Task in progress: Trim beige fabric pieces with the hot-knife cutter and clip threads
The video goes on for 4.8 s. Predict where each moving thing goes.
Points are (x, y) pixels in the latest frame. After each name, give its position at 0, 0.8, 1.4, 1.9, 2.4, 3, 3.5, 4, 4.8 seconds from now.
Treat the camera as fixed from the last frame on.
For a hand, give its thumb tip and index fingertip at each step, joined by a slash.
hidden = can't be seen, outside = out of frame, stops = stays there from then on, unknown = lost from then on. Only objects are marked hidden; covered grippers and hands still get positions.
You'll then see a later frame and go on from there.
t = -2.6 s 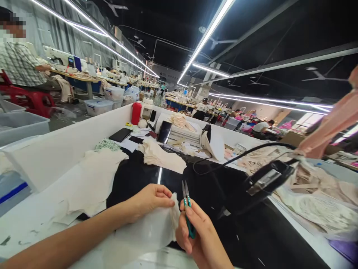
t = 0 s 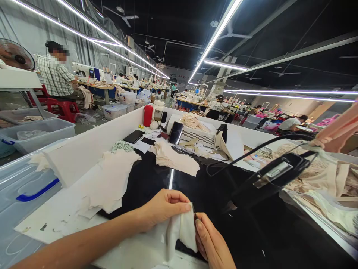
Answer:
teal thread snips: (195, 217) (196, 219) (199, 221) (199, 224) (200, 225) (201, 227) (205, 216) (271, 258) (255, 226)
beige fabric piece: (175, 233) (174, 235) (167, 239) (164, 241) (164, 242) (162, 245) (160, 246) (161, 237) (176, 217)
left hand: (196, 208)/(190, 210) (198, 211)/(191, 213) (198, 213)/(194, 215) (195, 218)/(194, 220) (193, 220)/(194, 222) (191, 223)/(192, 224) (190, 231)/(190, 233) (190, 215)/(187, 219) (189, 189)/(182, 195)
right hand: (194, 218)/(189, 229) (196, 220)/(193, 234) (201, 224)/(196, 233) (200, 228)/(195, 237) (203, 230)/(197, 237) (204, 230)/(200, 241) (199, 215)/(194, 213) (259, 254)/(257, 247) (209, 262)/(197, 253)

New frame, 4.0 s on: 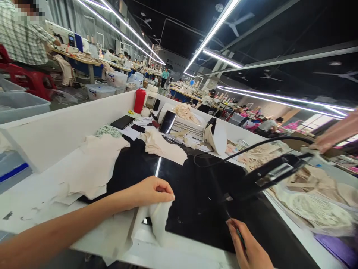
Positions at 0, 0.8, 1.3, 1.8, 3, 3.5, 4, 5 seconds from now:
teal thread snips: (237, 231) (229, 208) stops
beige fabric piece: (147, 220) (167, 202) (176, 202) (176, 197) (169, 143) (164, 148) (162, 147) (167, 148)
beige fabric piece: (96, 163) (96, 163) (96, 163) (96, 163) (96, 163) (96, 163) (96, 163) (86, 165)
left hand: (176, 200)/(172, 203) (177, 177)/(170, 182) (174, 177)/(171, 182) (178, 185)/(165, 191) (161, 126)/(158, 126) (153, 138)/(150, 137) unknown
right hand: (228, 228)/(227, 223) (189, 238)/(179, 231) (188, 186)/(180, 187) (177, 183)/(168, 181) (183, 142)/(182, 145) (180, 149)/(180, 144) (172, 153)/(168, 149) (173, 156)/(172, 152)

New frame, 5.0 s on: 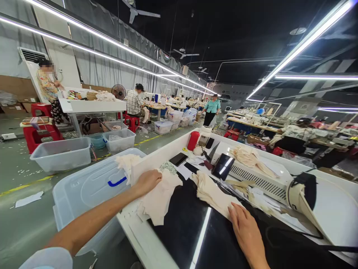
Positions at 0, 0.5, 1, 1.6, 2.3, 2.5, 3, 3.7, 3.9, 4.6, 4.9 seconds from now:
beige fabric piece: (159, 194) (185, 232) (200, 258) (200, 260) (204, 237) (199, 236) (201, 234) (212, 241) stops
left hand: (160, 178)/(160, 183) (186, 223)/(195, 227) (206, 257)/(200, 244) (205, 238)/(195, 244) outside/(202, 252) outside/(207, 260) outside/(211, 261) outside outside outside outside
right hand: (230, 211)/(229, 204) (206, 229)/(186, 227) (205, 252)/(199, 258) outside (225, 245)/(210, 230) (230, 247)/(213, 229) outside/(220, 242) outside outside outside outside

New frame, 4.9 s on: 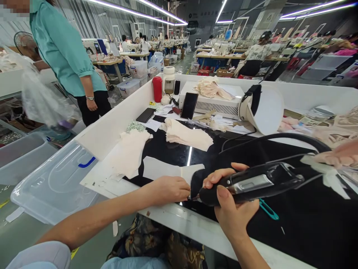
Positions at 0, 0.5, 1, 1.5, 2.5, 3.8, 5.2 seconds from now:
black hot-knife cutter: (252, 184) (252, 184) (252, 185) (251, 182) (247, 186) (232, 183) (254, 177)
right hand: (215, 182)/(231, 167) (218, 177)/(235, 167) (216, 181)/(233, 171) (216, 174)/(234, 166) (213, 178)/(231, 171) (213, 178)/(228, 171) (212, 173)/(230, 165)

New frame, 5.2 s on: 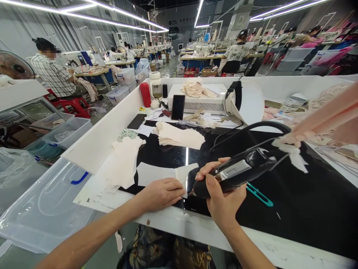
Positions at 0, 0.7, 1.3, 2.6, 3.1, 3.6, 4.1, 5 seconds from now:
beige fabric piece: (165, 176) (166, 175) (165, 176) (165, 185) stops
black hot-knife cutter: (234, 173) (234, 172) (229, 172) (254, 156) (248, 156) (254, 158) (261, 159) (250, 157)
left hand: (182, 198)/(186, 193) (183, 198)/(187, 193) (180, 195)/(186, 188) (195, 192)/(198, 185) stops
right hand: (204, 172)/(221, 162) (203, 172)/(218, 163) (199, 172)/(216, 163) (225, 154)/(243, 150) (221, 154)/(238, 149) (226, 156)/(241, 151) (228, 157)/(245, 152) (221, 156)/(238, 150)

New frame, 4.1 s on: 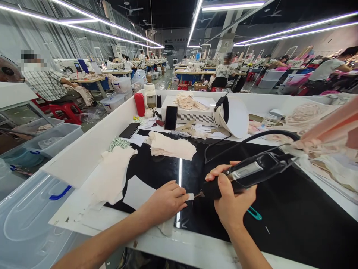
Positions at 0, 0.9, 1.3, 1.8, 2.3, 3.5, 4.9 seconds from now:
black hot-knife cutter: (246, 173) (236, 171) (236, 173) (228, 170) (233, 170) (235, 177) (245, 200)
left hand: (186, 205)/(189, 199) (185, 205)/(188, 200) (178, 207)/(181, 202) (179, 206)/(182, 201) (179, 206)/(183, 201) (178, 206)/(182, 201) (183, 228)/(181, 209)
right hand: (216, 171)/(232, 166) (210, 169)/(225, 164) (211, 170)/(227, 166) (204, 168)/(218, 162) (208, 168)/(222, 162) (210, 175)/(224, 168) (210, 192)/(228, 186)

